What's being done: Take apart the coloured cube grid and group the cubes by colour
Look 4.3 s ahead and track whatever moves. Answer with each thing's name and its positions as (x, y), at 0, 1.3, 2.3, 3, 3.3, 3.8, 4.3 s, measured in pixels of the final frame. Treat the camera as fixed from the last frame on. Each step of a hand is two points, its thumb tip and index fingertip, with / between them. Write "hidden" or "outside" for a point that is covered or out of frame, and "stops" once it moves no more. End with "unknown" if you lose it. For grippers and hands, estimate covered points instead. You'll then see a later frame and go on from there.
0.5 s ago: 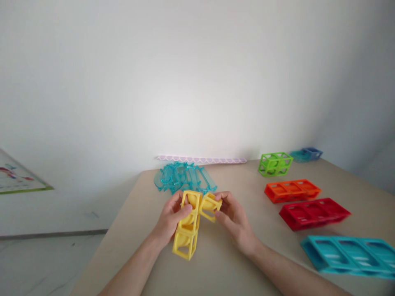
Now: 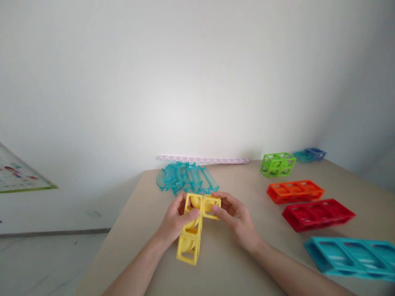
single yellow cube: (211, 207) (194, 192) (214, 214) (217, 218) (215, 217) (213, 204) (208, 227)
block of yellow cubes: (191, 228) (203, 217) (196, 194) (196, 201) (195, 200) (196, 194) (195, 198)
left hand: (200, 211)/(192, 207) (190, 199)/(190, 189) (183, 195)/(186, 185) (184, 200)/(185, 190) (185, 195)/(186, 192) (189, 197)/(194, 187) (197, 210)/(187, 181)
right hand: (214, 206)/(213, 197) (208, 219)/(205, 212) (215, 204)/(216, 197) (215, 205)/(216, 198) (214, 206)/(217, 196) (212, 214)/(215, 200) (208, 217)/(205, 202)

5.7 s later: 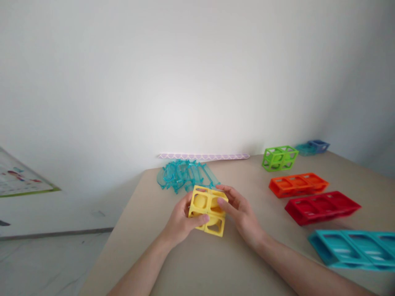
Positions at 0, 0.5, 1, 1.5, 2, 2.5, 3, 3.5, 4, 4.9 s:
single yellow cube: (218, 202) (213, 199) (214, 196) (223, 193) (211, 198) (210, 199) (210, 198) (212, 197) (215, 196) (214, 194)
left hand: (210, 216)/(206, 193) (205, 209)/(199, 191) (204, 208)/(200, 192) (202, 206)/(199, 194) (202, 205)/(200, 193) (202, 207)/(198, 191) (202, 207)/(197, 191) (201, 202)/(199, 193) (198, 201)/(186, 190) (201, 208)/(193, 187)
right hand: (218, 200)/(217, 191) (210, 212)/(211, 192) (213, 207)/(213, 191) (220, 201)/(224, 189) (221, 218)/(211, 194) (217, 207)/(216, 184) (212, 207)/(210, 191) (217, 202)/(211, 190) (220, 199)/(213, 189) (220, 203)/(216, 185)

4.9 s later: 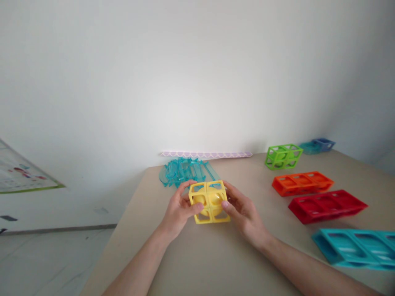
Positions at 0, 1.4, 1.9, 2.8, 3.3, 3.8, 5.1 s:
single yellow cube: (217, 192) (214, 192) (215, 199) (253, 176) (256, 167) (259, 159) (259, 159)
block of yellow cubes: (206, 206) (206, 206) (204, 206) (244, 182) (244, 167) (249, 164) (249, 164)
translucent teal straight track: (212, 172) (212, 172) (212, 172) (212, 172) (212, 172) (212, 172) (185, 196)
left hand: (204, 206)/(195, 184) (205, 206)/(197, 185) (207, 216)/(201, 186) (213, 222)/(210, 190) (210, 221)/(216, 198) (200, 200)/(205, 197) (187, 202)/(189, 180)
right hand: (223, 201)/(219, 183) (219, 197)/(216, 185) (215, 207)/(214, 193) (256, 177)/(247, 170) (251, 162)/(241, 150) (214, 185)/(215, 184) (203, 177)/(201, 167)

